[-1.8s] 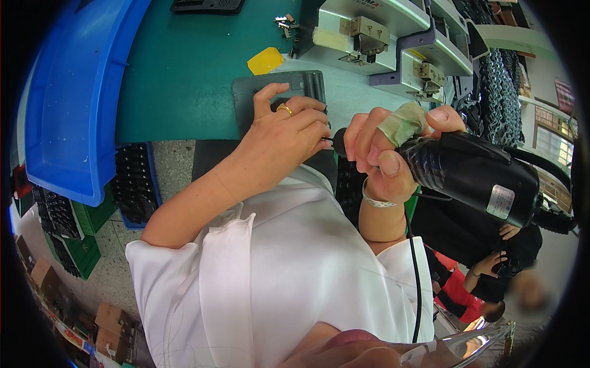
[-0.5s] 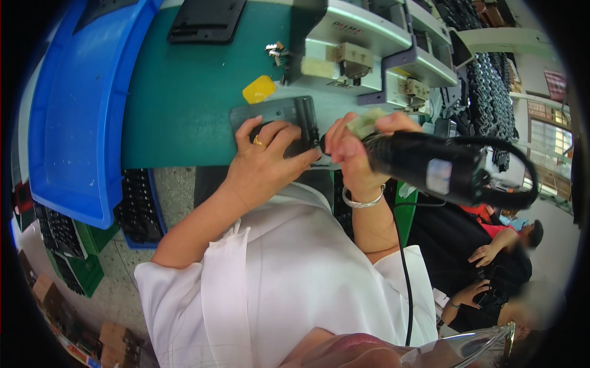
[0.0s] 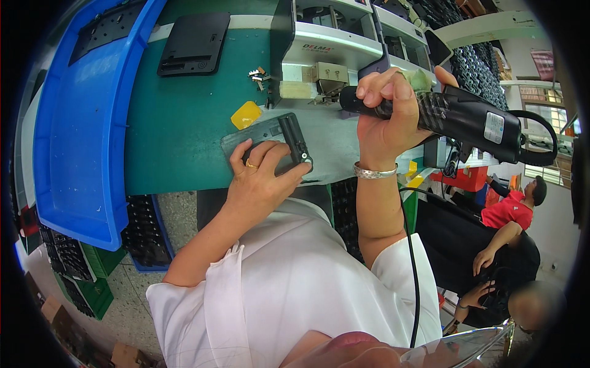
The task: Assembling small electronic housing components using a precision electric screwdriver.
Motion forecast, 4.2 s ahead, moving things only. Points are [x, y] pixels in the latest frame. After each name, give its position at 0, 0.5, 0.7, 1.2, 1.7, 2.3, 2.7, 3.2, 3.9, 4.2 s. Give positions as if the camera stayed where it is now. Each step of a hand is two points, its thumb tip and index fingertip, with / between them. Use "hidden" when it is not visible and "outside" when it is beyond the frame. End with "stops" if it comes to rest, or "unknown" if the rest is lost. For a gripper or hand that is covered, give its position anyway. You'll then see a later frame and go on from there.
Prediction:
black electric screwdriver: [447, 115] [444, 101] [428, 65] [414, 164] [406, 167] [401, 184] [392, 170] [480, 176] [476, 142] [478, 146]
left hand: [293, 184]/[306, 170] [292, 183]/[303, 171] [293, 183]/[304, 169] [287, 175]/[303, 166] [288, 174]/[304, 167] [290, 173]/[303, 168] [288, 168]/[304, 165] [278, 172]/[300, 167] [274, 170]/[296, 167] [273, 171]/[296, 167]
right hand: [401, 80]/[436, 64] [372, 71]/[416, 46] [354, 62]/[389, 24] [365, 160]/[393, 115] [349, 163]/[370, 133] [335, 165]/[381, 129] [329, 159]/[373, 130] [462, 143]/[487, 137] [450, 114]/[476, 106] [452, 116]/[477, 108]

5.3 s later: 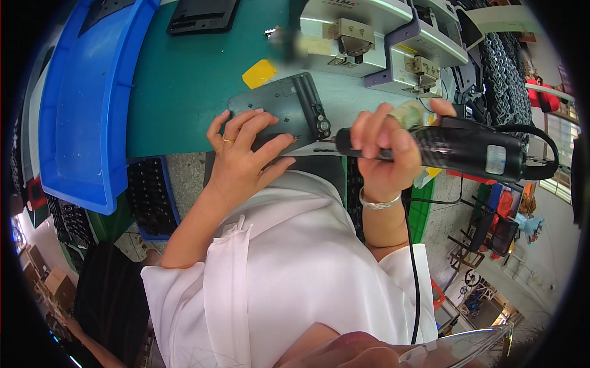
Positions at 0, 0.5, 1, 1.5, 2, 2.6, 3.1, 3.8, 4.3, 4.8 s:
black electric screwdriver: [444, 149] [414, 146] [405, 141] [381, 139] [513, 161] [506, 128] [504, 140] [392, 157] [387, 161] [381, 148]
black hinged housing plate: [279, 112] [280, 109] [279, 111] [282, 110] [282, 117] [279, 116] [288, 115] [298, 113] stops
left hand: [285, 161]/[285, 144] [284, 147]/[279, 145] [286, 147]/[280, 146] [290, 153]/[285, 143] [288, 157]/[285, 149] [288, 154]/[285, 147] [295, 159]/[291, 143] [299, 155]/[294, 142] [299, 156]/[295, 143] [294, 157]/[291, 120]
right hand: [400, 132]/[437, 94] [344, 131]/[389, 91] [329, 121]/[353, 103] [309, 126]/[339, 105] [497, 121]/[521, 124] [481, 91]/[506, 89] [480, 108]/[502, 94] [322, 138]/[366, 101] [321, 143]/[332, 145] [312, 126]/[350, 111]

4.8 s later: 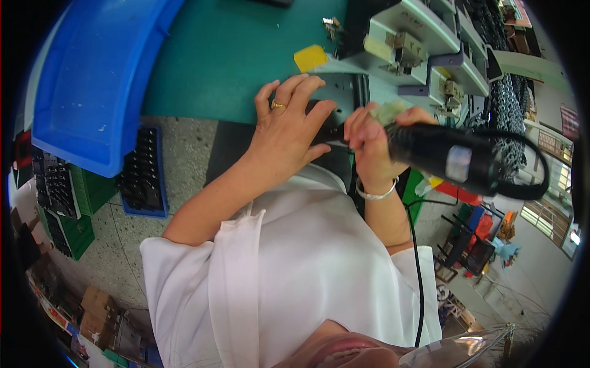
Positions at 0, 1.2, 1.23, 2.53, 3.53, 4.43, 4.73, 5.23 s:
black electric screwdriver: [424, 149] [462, 156] [461, 156] [447, 153] [451, 140] [487, 164] [510, 142] [500, 105]
black hinged housing plate: [327, 106] outside outside outside outside stops
black hinged housing plate: outside outside outside outside outside outside [306, 76] [327, 115]
left hand: [322, 145]/[331, 109] outside outside outside outside outside [254, 137]/[268, 52] [296, 150]/[316, 107]
right hand: [368, 118]/[402, 113] [447, 135]/[460, 129] [446, 133]/[459, 128] [425, 135]/[444, 127] [430, 130]/[443, 111] [483, 151]/[471, 154] [502, 108]/[524, 108] [471, 68]/[496, 59]

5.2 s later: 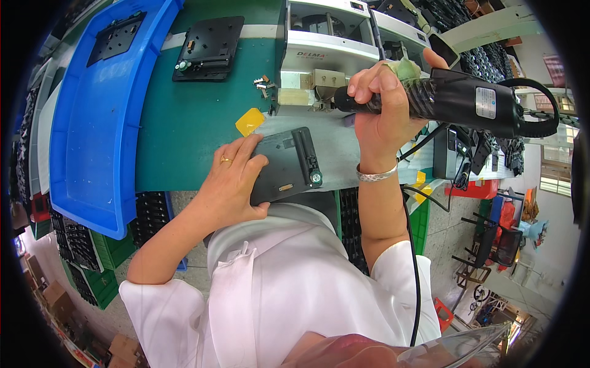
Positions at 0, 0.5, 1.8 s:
black electric screwdriver: [438, 99] [416, 57] [405, 161]
black hinged housing plate: [279, 167] [282, 157] [276, 154]
left hand: [261, 202]/[264, 163] [265, 199]/[271, 166] [299, 182]/[313, 179]
right hand: [383, 75]/[420, 46] [341, 46]/[374, 12] [344, 149]/[376, 111]

